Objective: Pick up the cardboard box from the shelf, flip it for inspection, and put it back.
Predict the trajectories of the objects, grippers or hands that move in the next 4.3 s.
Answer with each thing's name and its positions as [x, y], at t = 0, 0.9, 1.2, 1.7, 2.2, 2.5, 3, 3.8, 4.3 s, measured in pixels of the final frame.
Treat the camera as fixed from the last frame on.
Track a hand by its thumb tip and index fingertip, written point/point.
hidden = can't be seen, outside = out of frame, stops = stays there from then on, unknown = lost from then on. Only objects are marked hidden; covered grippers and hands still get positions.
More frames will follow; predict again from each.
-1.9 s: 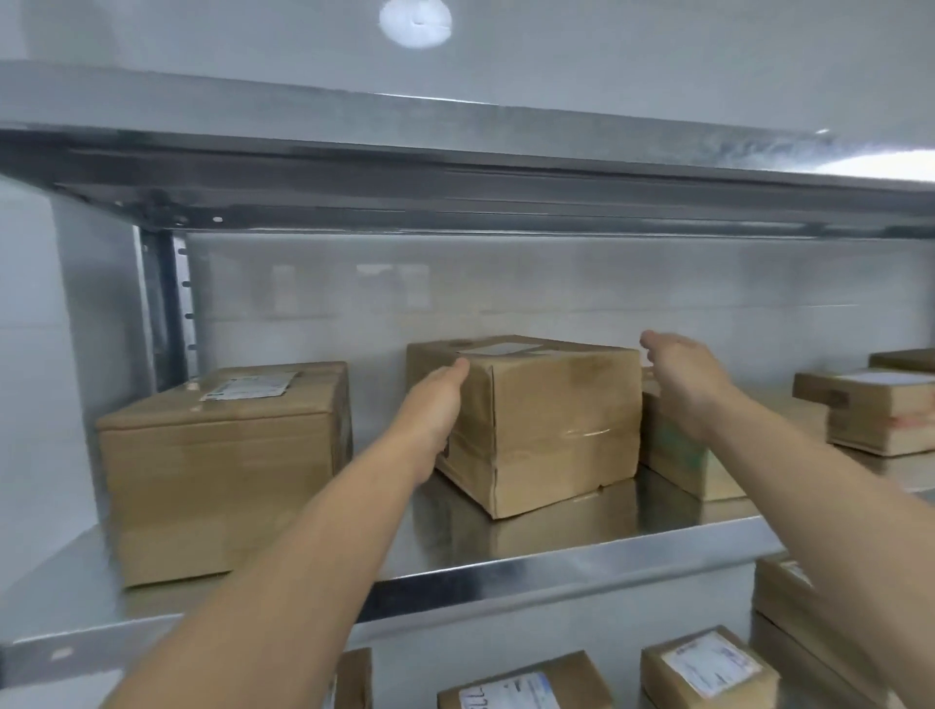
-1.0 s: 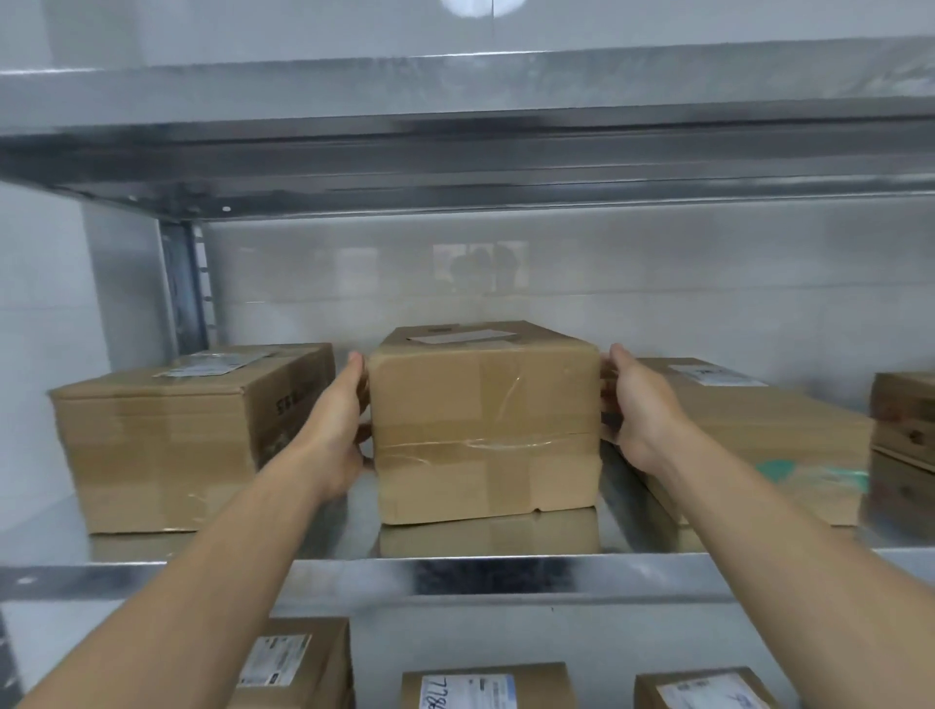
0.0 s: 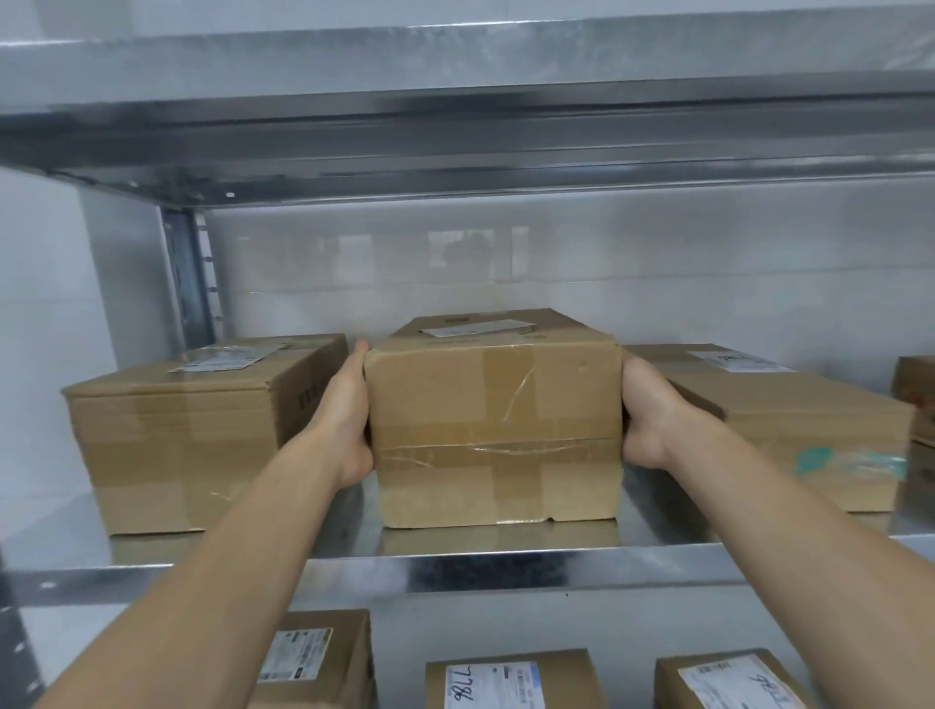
brown printed cardboard box labeled 8825: [495, 420] [495, 409] [495, 380] [497, 332] [502, 362] [502, 369] [504, 370] [494, 322] [506, 330]
left hand: [369, 338]/[421, 362] [381, 339]/[412, 371] [373, 340]/[408, 357] [372, 329]/[390, 337] [374, 337]/[409, 343] [379, 348]/[403, 347] [372, 349]/[397, 337] [355, 308]/[380, 328] [354, 329]/[402, 340]
right hand: [595, 344]/[557, 370] [594, 323]/[568, 370] [592, 337]/[571, 354] [605, 301]/[567, 320] [617, 339]/[586, 356] [614, 316]/[565, 338] [604, 324]/[581, 350] [603, 325]/[584, 344] [597, 332]/[602, 364]

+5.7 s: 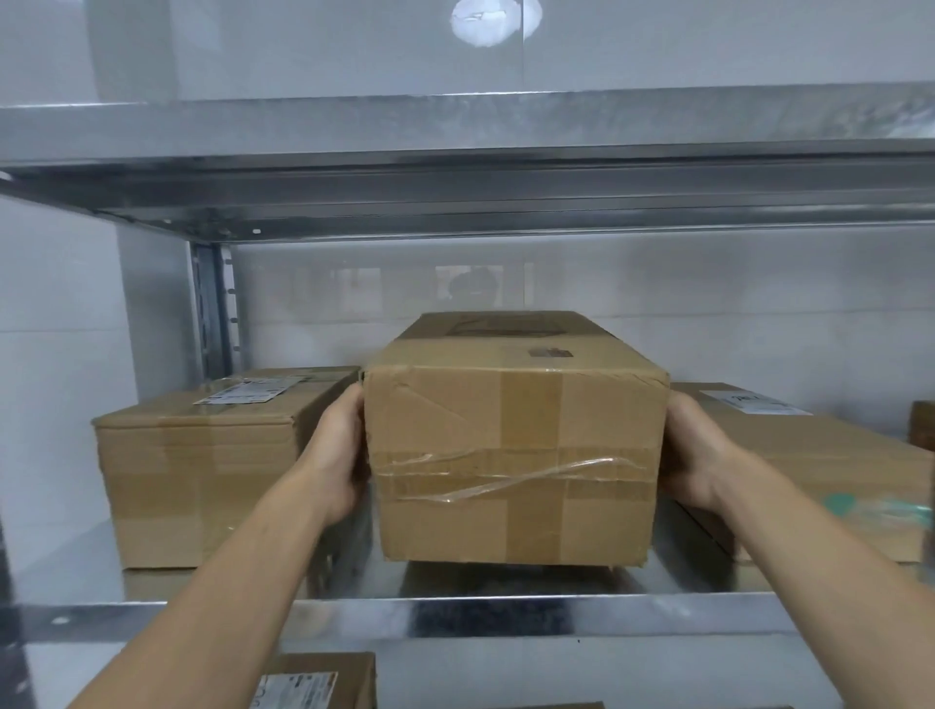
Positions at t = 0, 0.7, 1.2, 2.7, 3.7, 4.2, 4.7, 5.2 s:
brown printed cardboard box labeled 8825: [514, 439] [514, 366] [515, 381] [517, 354] [553, 362] [544, 414] [535, 426] [548, 426]
left hand: [380, 378]/[417, 405] [367, 356]/[402, 368] [369, 359]/[410, 364] [362, 371]/[392, 365] [386, 358]/[402, 358] [364, 316]/[436, 353] [422, 338]/[455, 374] [423, 325]/[463, 355]
right hand: [613, 387]/[598, 409] [631, 354]/[603, 354] [631, 354]/[592, 362] [639, 343]/[592, 358] [680, 328]/[635, 352] [654, 418]/[643, 420] [600, 421]/[627, 439] [593, 437]/[597, 463]

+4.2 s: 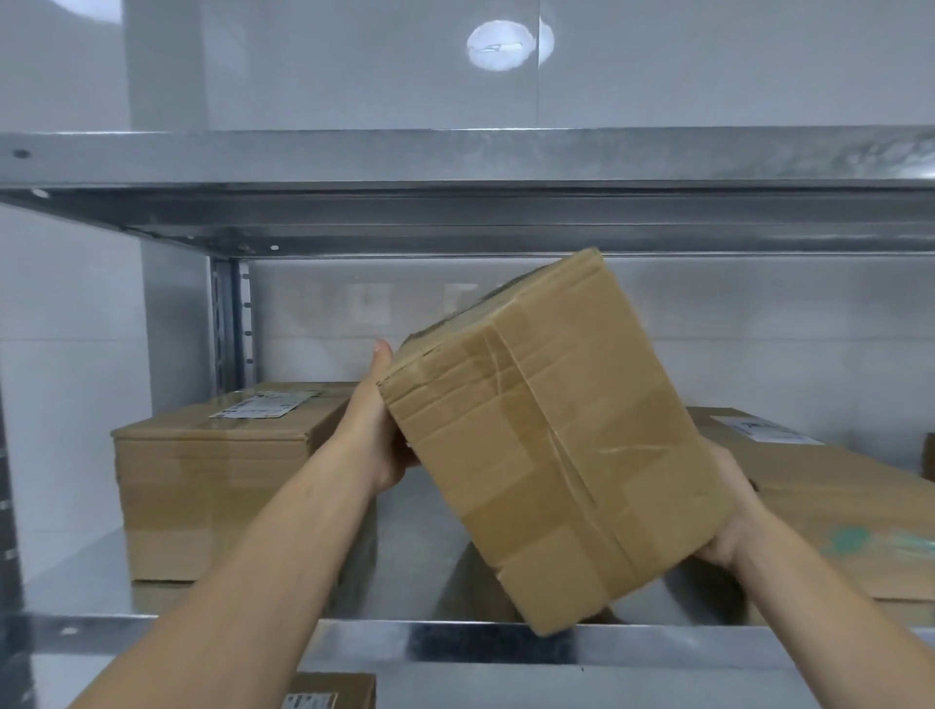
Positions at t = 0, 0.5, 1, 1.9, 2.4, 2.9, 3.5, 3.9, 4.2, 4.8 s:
brown printed cardboard box labeled 8825: [555, 439] [546, 450] [559, 450] [576, 443] [583, 446] [602, 421] [549, 441] [545, 460] [537, 475] [551, 436]
left hand: [380, 337]/[448, 374] [436, 359]/[468, 397] [437, 347]/[476, 376] [477, 399]/[475, 441] [462, 388]/[471, 393] [452, 396]/[486, 441] [393, 406]/[405, 424] [390, 397]/[415, 435] [402, 380]/[439, 420] [414, 376]/[442, 371]
right hand: [666, 447]/[654, 447] [611, 446]/[638, 466] [604, 463]/[608, 490] [614, 461]/[612, 492] [607, 470]/[615, 497] [604, 451]/[597, 470] [674, 388]/[637, 406] [647, 434]/[626, 455] [619, 446]/[621, 475] [646, 431]/[633, 430]

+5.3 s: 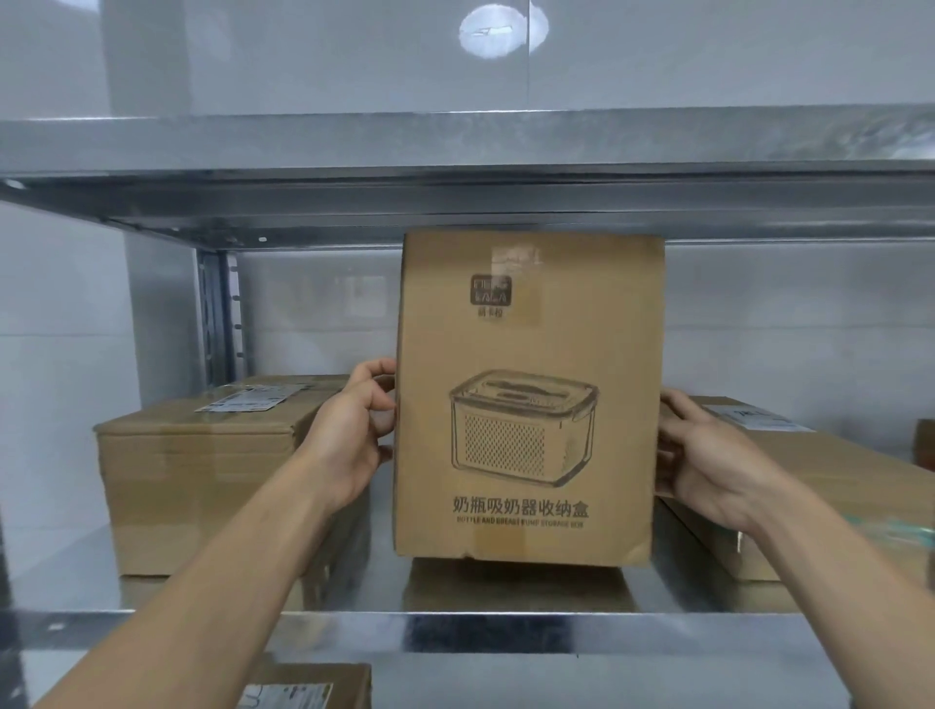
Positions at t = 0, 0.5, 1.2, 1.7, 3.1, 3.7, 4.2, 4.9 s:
brown printed cardboard box labeled 8825: [527, 398] [538, 372] [529, 433] [525, 475] [521, 488] [521, 490] [522, 487] [510, 403]
left hand: [390, 416]/[412, 375] [382, 362]/[420, 365] [389, 388]/[429, 411] [393, 406]/[435, 428] [449, 391]/[447, 413] [448, 396]/[444, 418] [449, 390]/[447, 412] [437, 377]/[414, 364]
right hand: [642, 415]/[622, 392] [651, 400]/[627, 402] [646, 380]/[627, 385] [620, 409]/[615, 441] [574, 393]/[577, 414] [578, 401]/[581, 414] [579, 393]/[580, 409] [585, 369]/[574, 350]

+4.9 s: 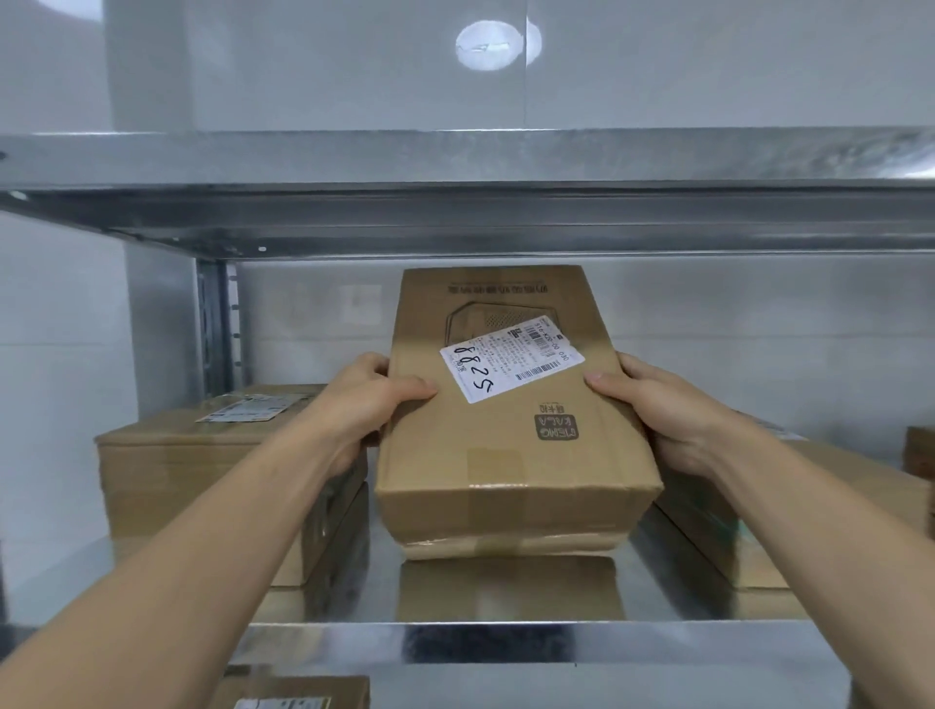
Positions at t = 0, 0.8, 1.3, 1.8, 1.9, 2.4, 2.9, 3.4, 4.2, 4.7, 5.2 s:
brown printed cardboard box labeled 8825: [511, 412] [523, 433] [520, 440] [520, 433] [523, 434] [522, 444] [524, 443] [523, 395] [517, 431] [517, 488] [516, 487]
left hand: [439, 387]/[416, 374] [375, 364]/[423, 385] [366, 362]/[404, 389] [429, 255]/[418, 299] [441, 272]/[424, 296] [442, 296]/[445, 308] [434, 303]/[441, 313] [434, 278]/[434, 291] [367, 361]/[395, 410] [376, 409]/[419, 426] [399, 383]/[403, 430]
right hand: [585, 379]/[573, 360] [617, 402]/[612, 355] [679, 349]/[624, 361] [594, 260]/[603, 292] [588, 271]/[599, 301] [587, 302]/[578, 318] [590, 308]/[577, 318] [596, 274]/[602, 292] [663, 354]/[591, 372] [660, 417]/[589, 434] [612, 368]/[584, 430]

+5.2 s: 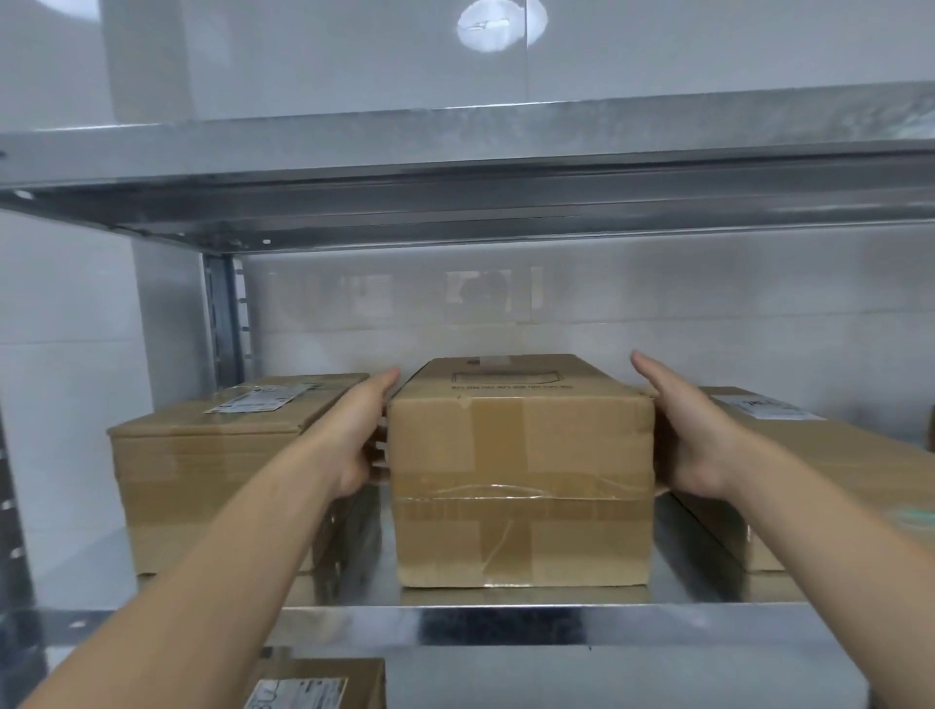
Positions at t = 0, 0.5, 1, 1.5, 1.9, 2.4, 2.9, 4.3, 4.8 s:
brown printed cardboard box labeled 8825: [522, 472] [519, 474] [521, 476] [520, 474] [535, 469] [543, 448] [519, 452] [527, 474] [529, 475]
left hand: [401, 370]/[406, 417] [446, 385]/[436, 413] [443, 394]/[435, 414] [445, 383]/[433, 410] [396, 426]/[408, 459] [404, 420]/[391, 425] [400, 328]/[439, 369] [464, 341]/[460, 361] [463, 347]/[462, 364]
right hand: [617, 350]/[590, 414] [566, 389]/[579, 419] [565, 395]/[573, 421] [571, 387]/[577, 417] [592, 385]/[598, 410] [624, 395]/[595, 381] [583, 386]/[554, 443] [552, 340]/[568, 364] [556, 342]/[567, 363]

